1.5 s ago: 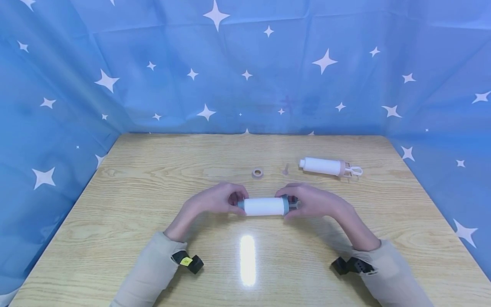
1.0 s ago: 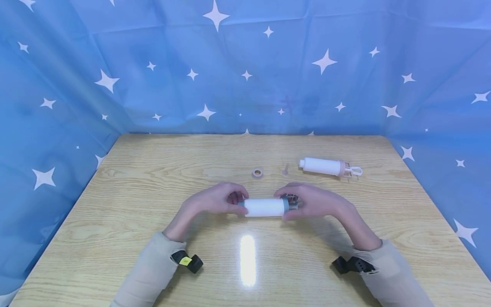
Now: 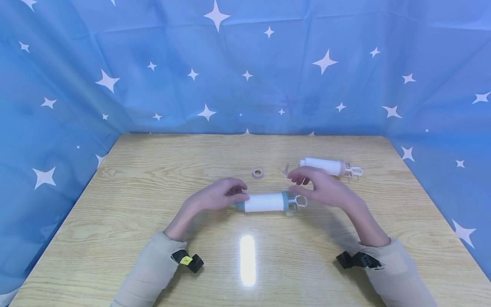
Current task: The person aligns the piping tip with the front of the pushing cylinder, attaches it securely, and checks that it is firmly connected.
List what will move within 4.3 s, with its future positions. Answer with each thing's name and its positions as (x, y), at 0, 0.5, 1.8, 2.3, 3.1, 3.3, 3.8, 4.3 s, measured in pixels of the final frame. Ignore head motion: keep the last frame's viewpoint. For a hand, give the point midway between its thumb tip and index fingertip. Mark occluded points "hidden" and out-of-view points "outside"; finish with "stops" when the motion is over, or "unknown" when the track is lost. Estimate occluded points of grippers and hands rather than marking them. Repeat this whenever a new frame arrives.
left hand: (254, 196) (251, 186) (258, 177) (264, 173) (263, 180) (260, 181) (258, 177) (259, 170)
right hand: (296, 185) (302, 170) (290, 166) (287, 167) (289, 174) (289, 176) (289, 175) (287, 171)

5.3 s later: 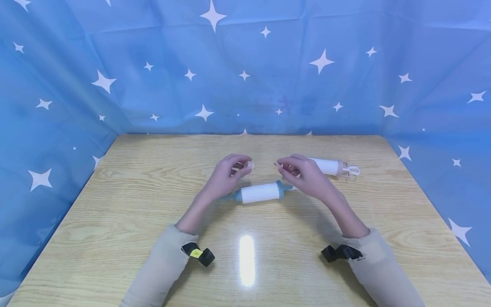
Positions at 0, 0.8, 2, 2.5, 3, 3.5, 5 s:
pink coupler ring: (250, 165) (259, 167) (270, 174) (268, 171) (270, 172) stops
slender pink piping tip: (278, 165) (277, 167) (278, 177) (266, 175) (266, 174) (264, 173) (262, 180)
left hand: (257, 165) (268, 167) (277, 176) (275, 173) (277, 174) (280, 177) (280, 177)
right hand: (284, 168) (283, 171) (282, 180) (281, 176) (281, 176) (285, 177) (285, 175)

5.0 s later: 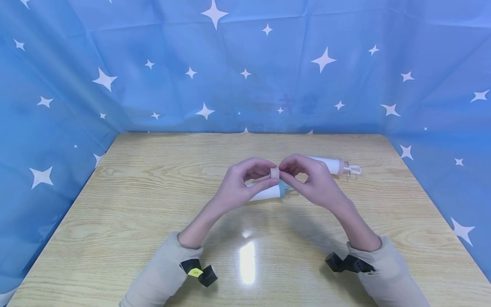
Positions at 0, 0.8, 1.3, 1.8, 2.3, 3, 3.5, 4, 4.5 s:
white piping syringe with pink cap: (325, 165) (325, 165) (325, 165) (325, 165) (325, 165) (323, 165) (324, 169) (320, 167) (315, 158)
right hand: (287, 174) (299, 162) (311, 153) (317, 151) (319, 155) (322, 163) (324, 168) (320, 166) (314, 158)

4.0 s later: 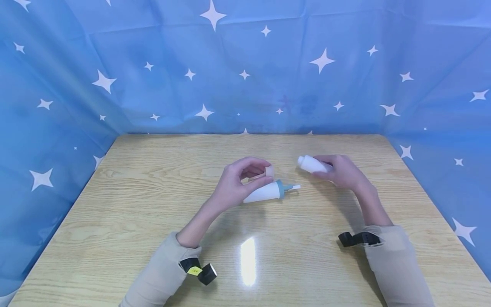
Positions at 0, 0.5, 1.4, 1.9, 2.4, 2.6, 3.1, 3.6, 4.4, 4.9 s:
white piping syringe with pink cap: (319, 168) (314, 159) (302, 166) (295, 171) (292, 174) (292, 174) stops
right hand: (319, 166) (313, 159) (305, 166) (298, 174) (295, 177) stops

